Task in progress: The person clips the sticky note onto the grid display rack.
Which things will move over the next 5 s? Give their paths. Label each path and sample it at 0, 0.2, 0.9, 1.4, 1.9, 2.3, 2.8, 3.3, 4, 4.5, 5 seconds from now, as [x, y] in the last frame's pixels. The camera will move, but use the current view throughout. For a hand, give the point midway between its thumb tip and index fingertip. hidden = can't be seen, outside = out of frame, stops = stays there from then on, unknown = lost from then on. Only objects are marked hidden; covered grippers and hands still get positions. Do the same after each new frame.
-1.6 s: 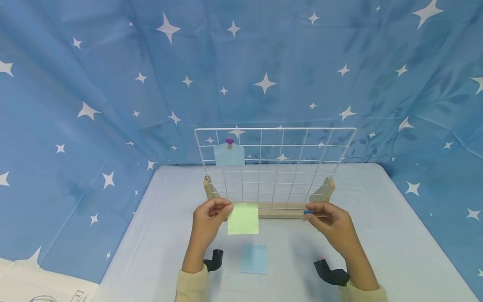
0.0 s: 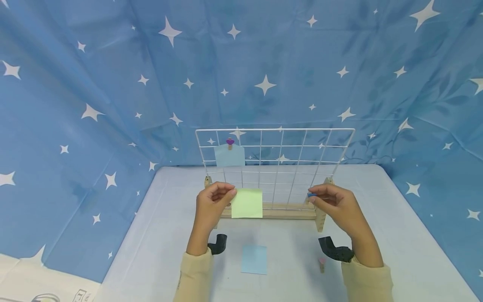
green sticky note: [247, 204] [248, 202] [252, 198] [254, 195] [257, 192] [260, 189] [264, 184] [266, 179] [269, 172] [270, 168] [271, 167]
blue heart clothespin: [309, 198] [309, 195] [303, 191] [300, 189] [299, 187] [297, 184] [296, 181] [295, 176] [294, 170] [293, 167] [291, 163]
left hand: [239, 191] [240, 189] [244, 184] [245, 181] [249, 179] [252, 176] [255, 172] [257, 167] [261, 159] [261, 155] [262, 153]
right hand: [314, 197] [316, 195] [307, 190] [304, 187] [303, 185] [302, 182] [300, 179] [299, 175] [298, 168] [297, 166] [295, 161]

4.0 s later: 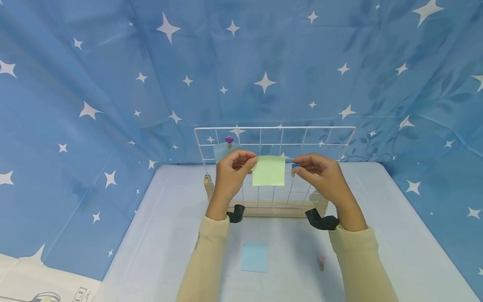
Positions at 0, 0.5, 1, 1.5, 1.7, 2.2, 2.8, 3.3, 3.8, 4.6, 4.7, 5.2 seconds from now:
green sticky note: [269, 171] [270, 167] [270, 166] [270, 164] [271, 162] [271, 161] [270, 158] stops
blue heart clothespin: [294, 169] [293, 166] [290, 162] [287, 159] [287, 158] [286, 154] [283, 147] [277, 142] [271, 142] stops
left hand: [260, 158] [261, 154] [262, 152] [262, 151] [261, 149] [261, 148] [261, 145] [261, 144] [262, 144] [261, 143] [261, 143] [254, 147]
right hand: [298, 167] [297, 165] [294, 160] [291, 157] [291, 157] [291, 153] [289, 145] [283, 139] [275, 139] [277, 137] [278, 138] [281, 144]

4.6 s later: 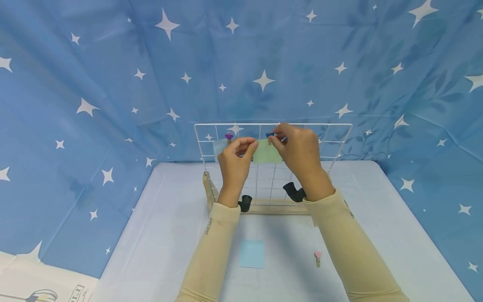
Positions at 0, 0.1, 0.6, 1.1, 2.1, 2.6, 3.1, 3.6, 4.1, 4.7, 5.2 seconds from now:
left hand: [260, 141] [260, 141] [253, 145] [252, 151] [249, 168] [250, 176] [251, 183] [251, 191] [251, 199] [249, 209] [250, 217]
right hand: [276, 135] [277, 136] [280, 141] [282, 152] [290, 169] [293, 179] [295, 188] [297, 196] [300, 201] [305, 211] [308, 217]

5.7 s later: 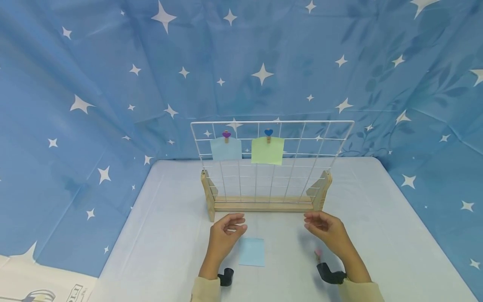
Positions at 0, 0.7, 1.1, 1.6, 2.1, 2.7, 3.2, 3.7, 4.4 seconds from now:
light blue sticky note: [252, 252] [252, 252] [252, 252] [252, 252] [252, 253] [250, 252] [252, 248] [255, 245] [259, 233]
pink heart clothespin: [318, 256] [318, 256] [318, 256] [318, 256] [317, 254] [316, 250] [316, 245] [323, 237] [326, 224]
left hand: [249, 221] [248, 228] [247, 232] [245, 238] [246, 238] [244, 237] [245, 235] [247, 232] [250, 221]
right hand: [310, 221] [315, 235] [317, 241] [319, 249] [320, 250] [321, 246] [322, 243] [328, 234] [328, 220]

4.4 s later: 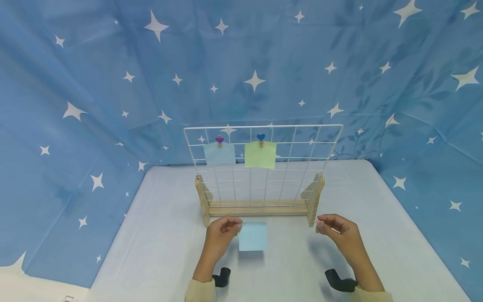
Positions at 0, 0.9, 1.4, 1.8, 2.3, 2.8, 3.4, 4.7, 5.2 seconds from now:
light blue sticky note: [253, 237] [259, 224] [262, 218] [265, 212] [270, 208] [274, 202] [278, 196] [293, 182] [295, 178]
pink heart clothespin: [318, 226] [320, 213] [316, 205] [313, 200] [315, 196] [317, 193] [315, 186] [320, 175] [320, 169]
left hand: [245, 225] [250, 212] [253, 205] [257, 199] [261, 194] [265, 188] [269, 181] [284, 167] [286, 163]
right hand: [322, 222] [323, 209] [319, 202] [318, 197] [319, 194] [322, 190] [320, 183] [326, 170] [327, 165]

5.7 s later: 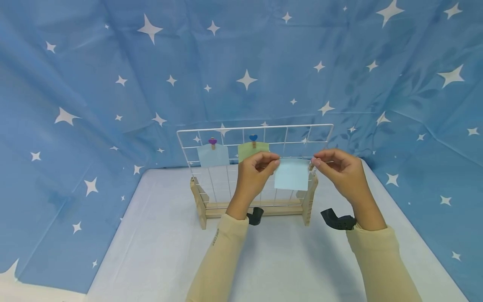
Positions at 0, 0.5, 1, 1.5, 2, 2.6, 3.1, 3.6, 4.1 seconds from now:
light blue sticky note: [292, 174] [293, 168] [295, 165] [295, 160] [295, 158] [295, 157] [293, 153] stops
pink heart clothespin: [312, 164] [314, 158] [314, 152] [314, 148] [310, 142] [302, 141] [297, 140] stops
left hand: [283, 160] [284, 155] [286, 151] [287, 147] [286, 145] [288, 144] [288, 143] [286, 144] [269, 163]
right hand: [319, 160] [321, 155] [321, 149] [322, 145] [319, 140] [309, 137] [302, 137] [301, 136] [309, 138]

